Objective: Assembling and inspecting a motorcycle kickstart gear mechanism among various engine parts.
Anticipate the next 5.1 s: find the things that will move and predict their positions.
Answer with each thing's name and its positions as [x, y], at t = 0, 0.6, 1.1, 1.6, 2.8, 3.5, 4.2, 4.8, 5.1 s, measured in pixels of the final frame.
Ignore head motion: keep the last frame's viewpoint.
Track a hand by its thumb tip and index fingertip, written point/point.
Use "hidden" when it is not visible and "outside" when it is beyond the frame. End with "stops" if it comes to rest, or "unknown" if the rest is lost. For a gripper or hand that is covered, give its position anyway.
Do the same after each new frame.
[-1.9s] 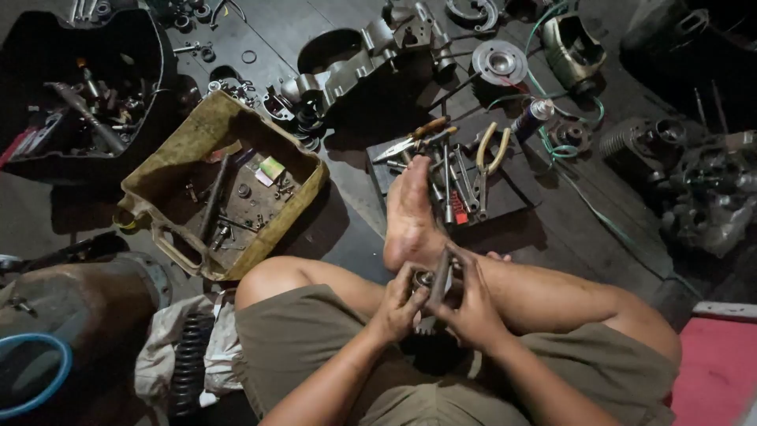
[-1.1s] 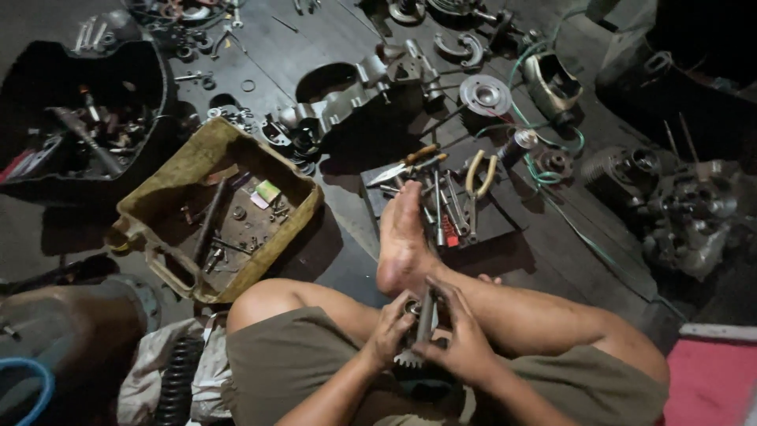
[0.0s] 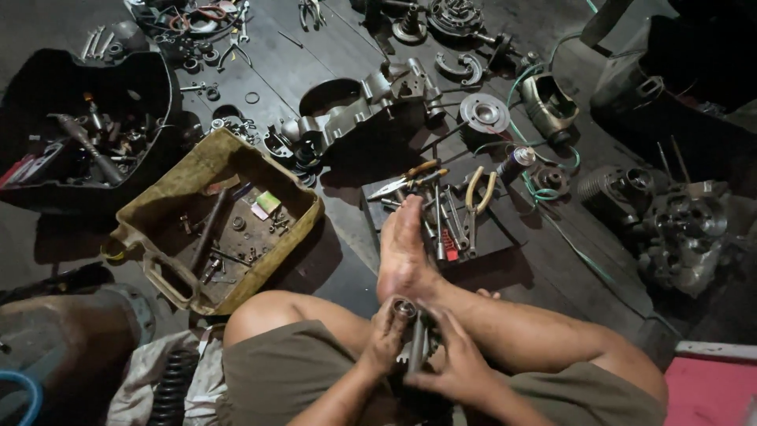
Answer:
kickstart shaft with toothed sector gear: [405, 324] [413, 318] [415, 318] [417, 324] [416, 321] [418, 323] [416, 325] [419, 332] [420, 330]
dark metal rod: [418, 343] [432, 327] [436, 322] [434, 327] [435, 325] [433, 325] [432, 335] [433, 337] [431, 348]
left hand: [405, 311]/[414, 313] [416, 329]/[421, 316] [418, 325]/[423, 314] [417, 334]/[426, 321] [425, 331]/[419, 312] [418, 323]/[419, 315] [417, 324]/[422, 322] [422, 328]/[425, 330] [421, 327]/[429, 319]
right hand: [406, 381]/[420, 304] [417, 357]/[432, 292] [427, 349]/[438, 287] [422, 358]/[432, 294] [420, 358]/[429, 289] [413, 352]/[429, 288] [428, 372]/[430, 302] [419, 369]/[426, 305] [426, 387]/[429, 309]

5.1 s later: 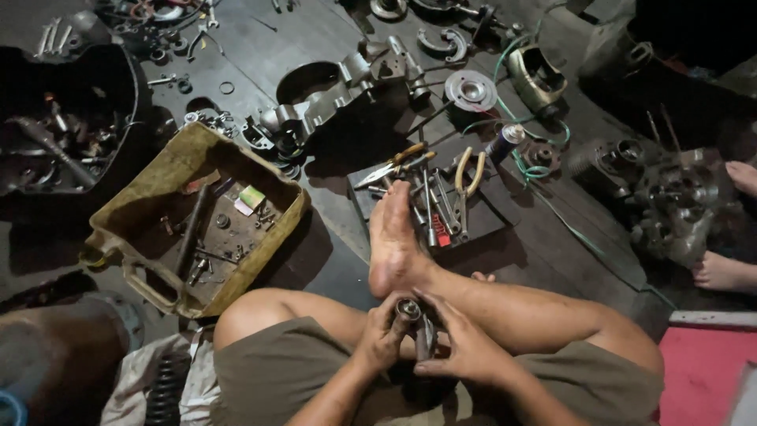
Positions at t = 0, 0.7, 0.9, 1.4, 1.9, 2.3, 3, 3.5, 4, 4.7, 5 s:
left hand: [410, 314]/[419, 305] [408, 311]/[412, 309] [411, 316]/[415, 310] [419, 320]/[419, 307] [412, 317]/[420, 303] [410, 315]/[416, 304] [393, 304]/[395, 320] [396, 302]/[399, 325] [392, 298]/[399, 323] stops
right hand: [419, 372]/[419, 295] [425, 372]/[415, 295] [423, 361]/[423, 294] [429, 370]/[415, 300] [388, 293]/[403, 188] [383, 271]/[398, 192] [400, 205]/[394, 172] [365, 258]/[395, 192] [365, 271]/[396, 196] [358, 285]/[397, 195] [356, 288]/[398, 192]

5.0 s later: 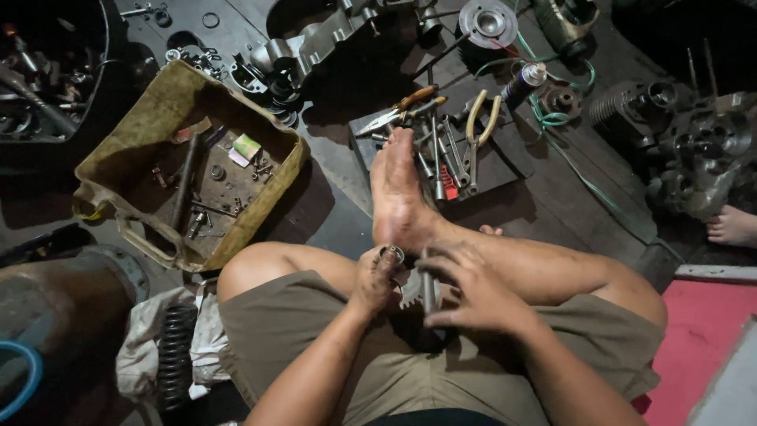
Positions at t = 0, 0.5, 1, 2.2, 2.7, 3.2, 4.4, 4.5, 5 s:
kickstart shaft with toothed sector gear: [403, 277] [401, 271] [399, 264] [411, 253] [418, 248] [403, 266] [404, 258] stops
dark metal rod: [428, 290] [423, 282] [426, 267] [454, 245] [453, 285] [444, 278] [441, 270] [438, 273] [442, 262]
left hand: [392, 248]/[398, 269] [410, 265]/[406, 273] [410, 265]/[405, 248] [413, 273]/[392, 231] [431, 294]/[427, 248] [422, 289]/[415, 276] [419, 263]/[414, 286] [419, 260]/[415, 279] [425, 270]/[421, 270]
right hand: [358, 237]/[406, 132] [347, 241]/[402, 130] [358, 245]/[398, 138] [432, 284]/[465, 207] [443, 341]/[468, 232] [428, 329]/[452, 238] [430, 309]/[441, 229] [426, 313]/[436, 232] [429, 296]/[441, 220]

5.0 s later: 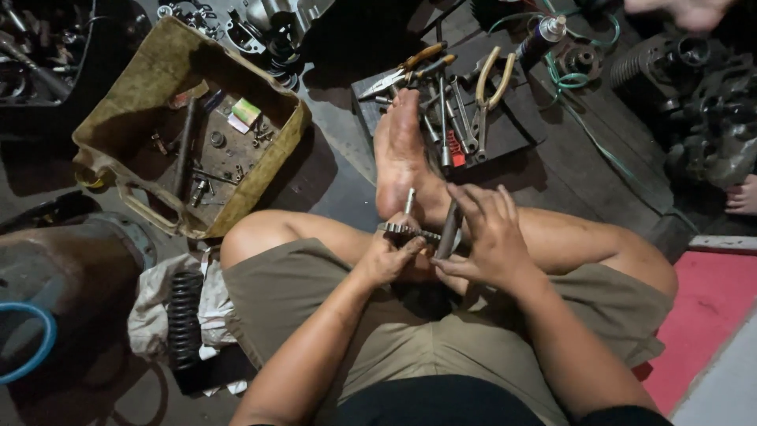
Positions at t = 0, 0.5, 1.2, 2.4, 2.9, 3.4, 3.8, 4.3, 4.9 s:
kickstart shaft with toothed sector gear: [406, 228] [404, 230] [409, 232] [412, 233] [417, 233] [432, 241] [429, 242] [414, 252] [421, 254]
dark metal rod: [448, 231] [443, 238] [440, 258] [442, 236] [440, 249] [459, 236] [455, 229] [443, 252] [447, 262]
left hand: [431, 239]/[427, 239] [427, 240]/[424, 239] [434, 249]/[436, 232] [426, 259]/[427, 248] [424, 257]/[423, 247] [432, 262]/[417, 216] [441, 256]/[435, 243] [420, 272]/[426, 253] [428, 285]/[433, 256]
right hand: [435, 265]/[449, 187] [430, 273]/[445, 200] [425, 295]/[436, 218] [427, 276]/[449, 202] [433, 290]/[447, 212] [445, 267]/[445, 197] [467, 247]/[456, 187] [440, 301]/[443, 207] [449, 309]/[443, 225]

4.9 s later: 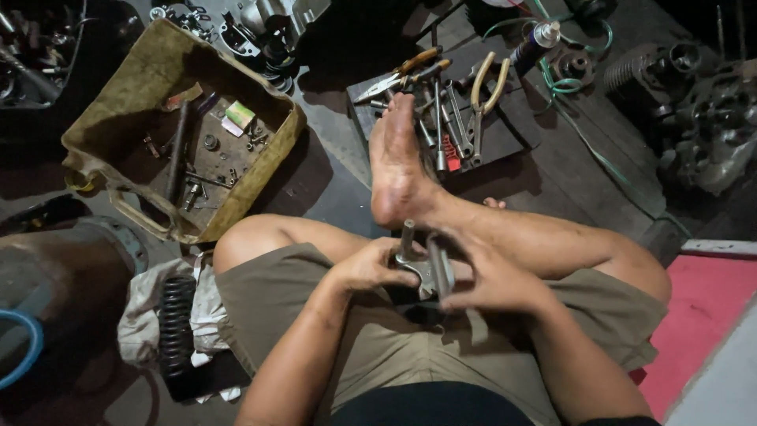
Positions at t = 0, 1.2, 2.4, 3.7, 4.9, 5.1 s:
kickstart shaft with toothed sector gear: [413, 260] [408, 246] [414, 252] [413, 251] [392, 253] [394, 254]
dark metal rod: [439, 269] [432, 266] [439, 249] [432, 262] [416, 264] [426, 242]
left hand: [420, 291]/[425, 262] [419, 268]/[414, 251] [419, 270]/[423, 249] [422, 269]/[418, 254] [405, 231]/[393, 249] [408, 240]/[393, 250]
right hand: [441, 316]/[434, 231] [430, 311]/[431, 230] [428, 289]/[433, 217] [424, 296]/[440, 229] [403, 311]/[411, 249] [409, 285]/[428, 222]

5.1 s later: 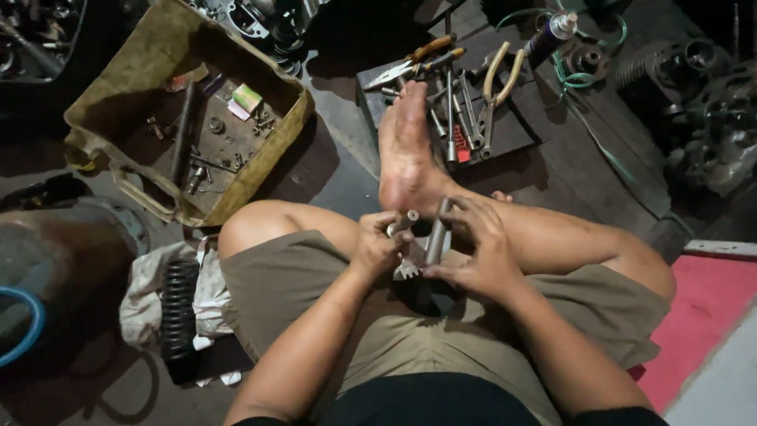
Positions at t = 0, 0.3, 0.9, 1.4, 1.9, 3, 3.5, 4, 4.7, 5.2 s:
kickstart shaft with toothed sector gear: [403, 245] [405, 243] [410, 238] [416, 239] [422, 239] [406, 238] [400, 234] [409, 227] [393, 214] [395, 215]
dark metal rod: [438, 233] [426, 254] [428, 245] [421, 259] [422, 247] [422, 258] [453, 227] [436, 246] [411, 247] [421, 252]
left hand: [419, 231]/[402, 241] [406, 228]/[401, 239] [415, 242]/[410, 237] [422, 246]/[413, 238] [409, 221]/[412, 217] [382, 199]/[391, 228] [373, 194]/[393, 217] [417, 217]/[421, 231] [406, 209]/[406, 220] [405, 207]/[406, 219]
right hand: [418, 276]/[440, 214] [409, 296]/[431, 219] [412, 283]/[438, 206] [404, 294]/[424, 210] [406, 288]/[432, 203] [408, 304]/[428, 221] [439, 269]/[463, 186] [417, 286]/[445, 210] [401, 287]/[412, 210] [411, 290]/[413, 220]

